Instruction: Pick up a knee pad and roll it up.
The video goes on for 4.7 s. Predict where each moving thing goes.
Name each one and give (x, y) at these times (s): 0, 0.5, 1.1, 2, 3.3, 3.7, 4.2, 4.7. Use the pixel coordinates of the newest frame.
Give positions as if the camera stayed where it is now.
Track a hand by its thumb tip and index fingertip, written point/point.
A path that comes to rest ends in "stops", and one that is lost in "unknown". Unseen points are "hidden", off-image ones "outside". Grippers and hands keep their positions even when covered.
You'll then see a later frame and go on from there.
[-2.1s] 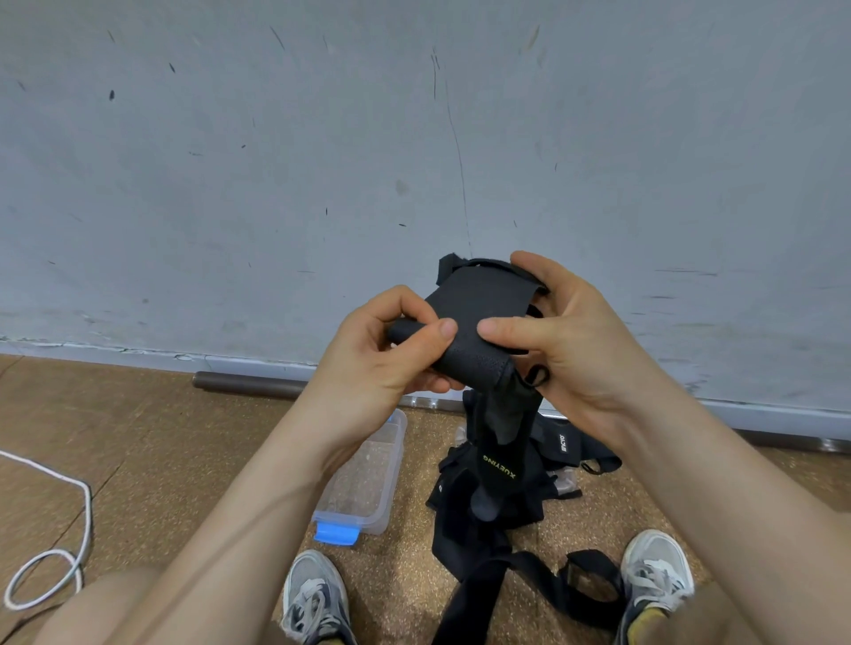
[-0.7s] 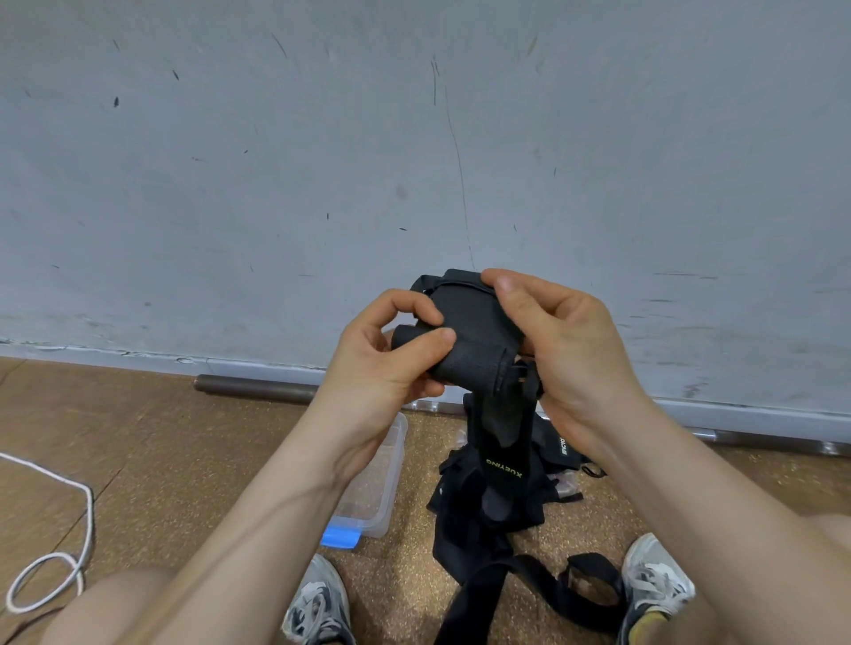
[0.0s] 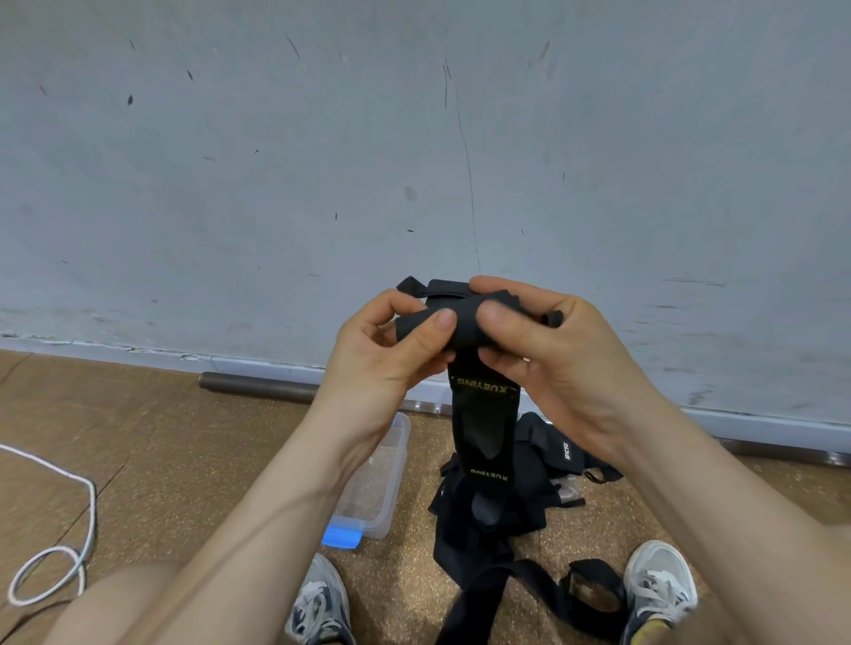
black knee wrap with yellow lettering: (468, 326) (512, 359) (503, 362) (493, 337) (502, 354) (511, 337) (509, 326) (534, 360)
left hand: (459, 326)/(440, 324) (443, 377)/(458, 302) (457, 357)/(497, 300) (491, 308)/(490, 322) (481, 328)/(479, 330) (504, 333)/(490, 304) (489, 322)/(463, 342) (524, 346)/(497, 373)
right hand: (469, 328)/(470, 289) (558, 356)/(509, 326) (537, 354)/(484, 312) (510, 292)/(506, 299) (514, 322)/(503, 311) (521, 307)/(517, 300) (509, 303)/(503, 304) (511, 333)/(525, 333)

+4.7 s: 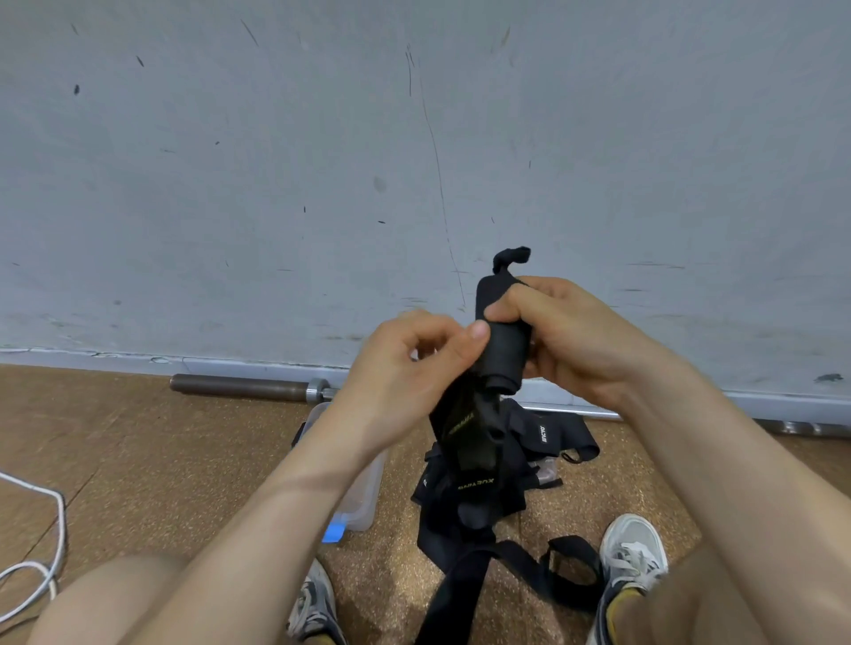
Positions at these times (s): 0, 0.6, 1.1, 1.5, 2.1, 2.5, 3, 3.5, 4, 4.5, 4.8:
black knee wrap with yellow lettering: (497, 343) (491, 320) (492, 324) (473, 326) (426, 278) (433, 274) (459, 300) (460, 304) (426, 322) (421, 313) (404, 322)
left hand: (486, 329)/(463, 357) (491, 323)/(471, 294) (504, 320)/(498, 299) (498, 322)/(478, 299) (413, 249)/(408, 247) (442, 263)/(420, 227) (455, 307)/(478, 256) (440, 345)/(454, 274) (409, 314)/(420, 264) (389, 269)/(408, 276) (388, 292)/(389, 269)
right hand: (475, 318)/(488, 317) (483, 258)/(482, 271) (483, 262)/(469, 301) (466, 269)/(472, 313) (444, 275)/(448, 315) (461, 272)/(453, 320) (475, 291)/(476, 305) (459, 243)/(444, 294) (432, 262)/(398, 311) (428, 294)/(420, 269) (432, 348)/(415, 262)

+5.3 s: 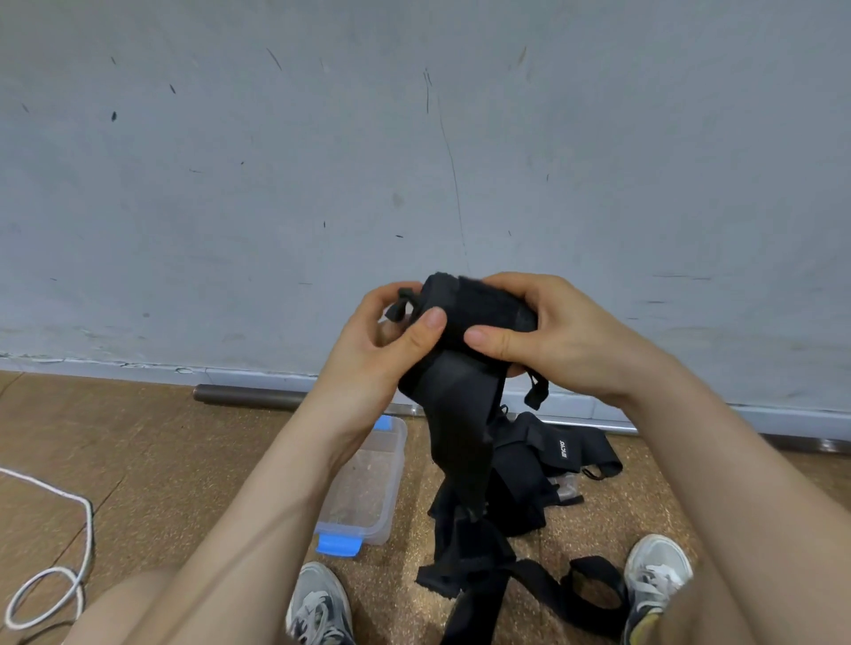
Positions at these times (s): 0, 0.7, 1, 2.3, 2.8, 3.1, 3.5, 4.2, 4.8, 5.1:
black knee wrap with yellow lettering: (465, 332) (519, 307) (505, 315) (489, 321) (463, 324) (458, 353) (476, 352) (478, 364) (445, 332) (450, 337)
left hand: (445, 319)/(422, 287) (493, 413)/(484, 409) (517, 416)/(477, 430) (487, 432)/(492, 411) (453, 311)/(466, 308) (448, 314)/(461, 327) (462, 318)/(471, 315) (481, 343)/(477, 326) (446, 318)/(426, 295) (452, 346)/(441, 298)
right hand: (466, 330)/(459, 305) (522, 296)/(533, 277) (513, 312)/(526, 275) (495, 299)/(510, 262) (457, 325)/(465, 281) (437, 358)/(441, 304) (479, 354)/(471, 336) (480, 373)/(478, 338) (459, 348)/(451, 357) (468, 362)/(451, 362)

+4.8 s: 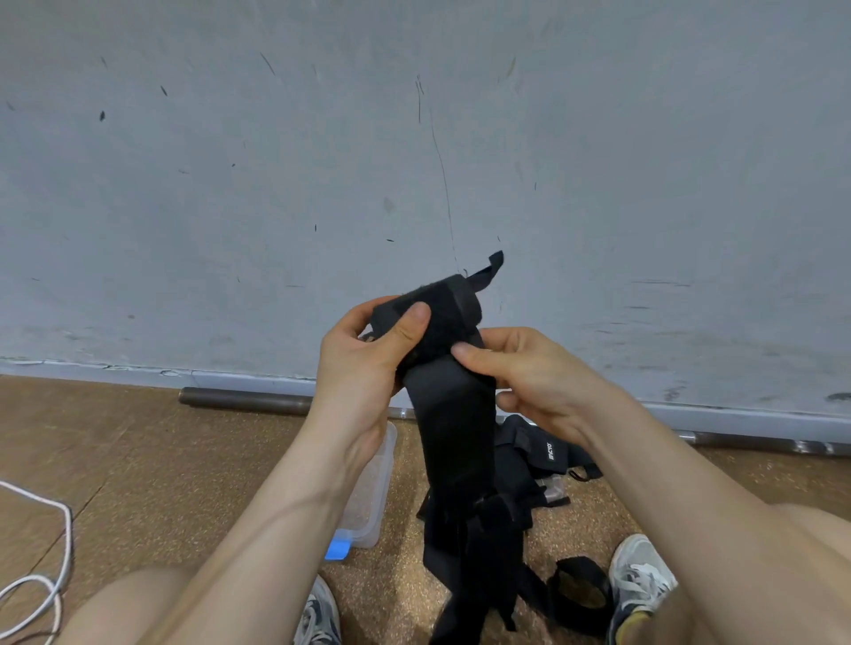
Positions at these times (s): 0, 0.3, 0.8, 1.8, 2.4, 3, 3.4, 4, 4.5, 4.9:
black knee wrap with yellow lettering: (436, 335) (441, 340) (459, 344) (475, 359) (528, 300) (572, 266) (535, 281) (512, 311) (484, 360) (458, 353)
left hand: (437, 321)/(418, 299) (442, 349)/(432, 302) (461, 342)/(448, 309) (481, 376)/(463, 299) (485, 441)/(491, 411) (424, 462)/(441, 447) (416, 329)/(427, 317) (453, 360)/(494, 310) (481, 367)/(499, 345) (426, 332)/(456, 325)
right hand: (450, 350)/(441, 360) (458, 364)/(442, 364) (460, 328)/(456, 326) (471, 356)/(456, 354) (526, 307)/(537, 250) (584, 260)/(624, 208) (515, 294)/(536, 246) (492, 305)/(505, 281) (460, 349)/(448, 303) (456, 325)/(471, 365)

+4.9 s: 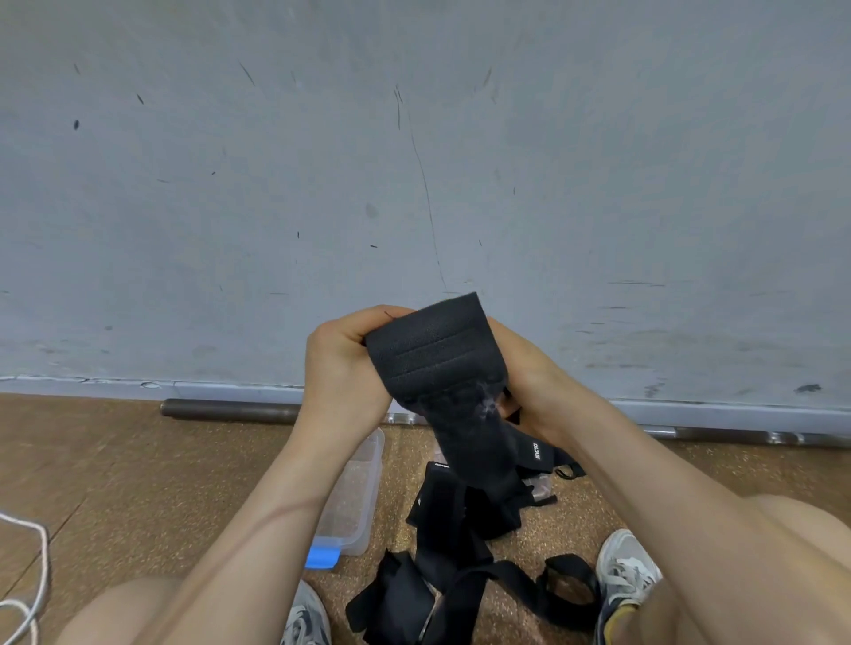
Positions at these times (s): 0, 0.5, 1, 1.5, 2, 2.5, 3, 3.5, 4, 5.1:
black knee wrap with yellow lettering: (439, 356) (422, 358) (426, 358) (445, 349) (465, 335) (476, 334) (431, 353) (428, 357) (435, 351) (428, 349)
left hand: (408, 336)/(436, 329) (415, 339)/(421, 339) (427, 325)/(437, 321) (432, 338)/(443, 323) (448, 370)/(464, 340) (463, 412)/(486, 403) (422, 331)/(428, 317) (433, 347)/(427, 325) (456, 383)/(453, 350) (431, 355)/(408, 319)
right hand: (436, 329)/(452, 367) (425, 354)/(433, 378) (437, 383)/(431, 352) (468, 396)/(443, 336) (467, 325)/(445, 334) (477, 336)/(484, 302) (434, 375)/(420, 323) (448, 336)/(432, 324) (451, 327)/(432, 326) (446, 357)/(451, 317)

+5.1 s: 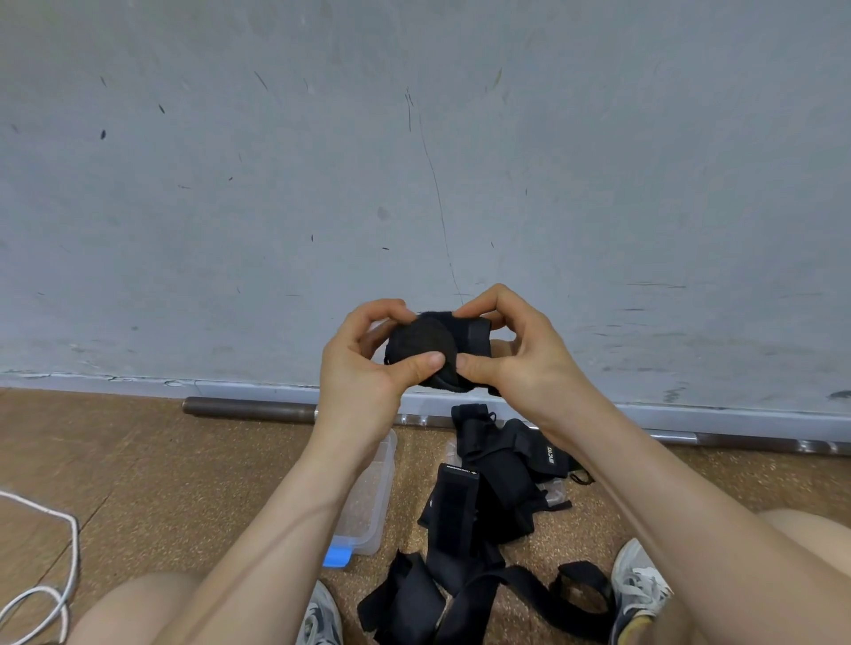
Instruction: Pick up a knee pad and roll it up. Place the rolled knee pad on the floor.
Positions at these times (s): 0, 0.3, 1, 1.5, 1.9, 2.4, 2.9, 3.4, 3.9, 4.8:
black knee wrap with yellow lettering: (439, 351) (433, 350) (447, 363) (388, 390) (240, 420) (291, 461) (283, 435) stops
black knee wrap with white label: (453, 507) (453, 507) (453, 507) (453, 507) (453, 507) (453, 507) (453, 507) (450, 498) (431, 409) (530, 436)
bunch of black knee wraps: (512, 465) (512, 465) (512, 465) (512, 465) (512, 465) (512, 465) (512, 465) (449, 427) (506, 326) (589, 514)
left hand: (437, 359)/(413, 324) (451, 352)/(430, 314) (444, 320)/(446, 333) (391, 335)/(394, 375) (197, 396)/(194, 405) (256, 461)/(258, 450) (424, 520)/(431, 505) (445, 523)/(442, 498) (438, 366)/(442, 368) (531, 467)/(540, 461)
right hand: (452, 362)/(456, 322) (448, 350)/(455, 321) (445, 320)/(458, 341) (394, 329)/(390, 347) (348, 438)/(339, 440) (363, 495)/(357, 492) (470, 474)/(511, 432) (494, 472)/(498, 463) (577, 340)/(564, 314) (503, 386)/(498, 378)

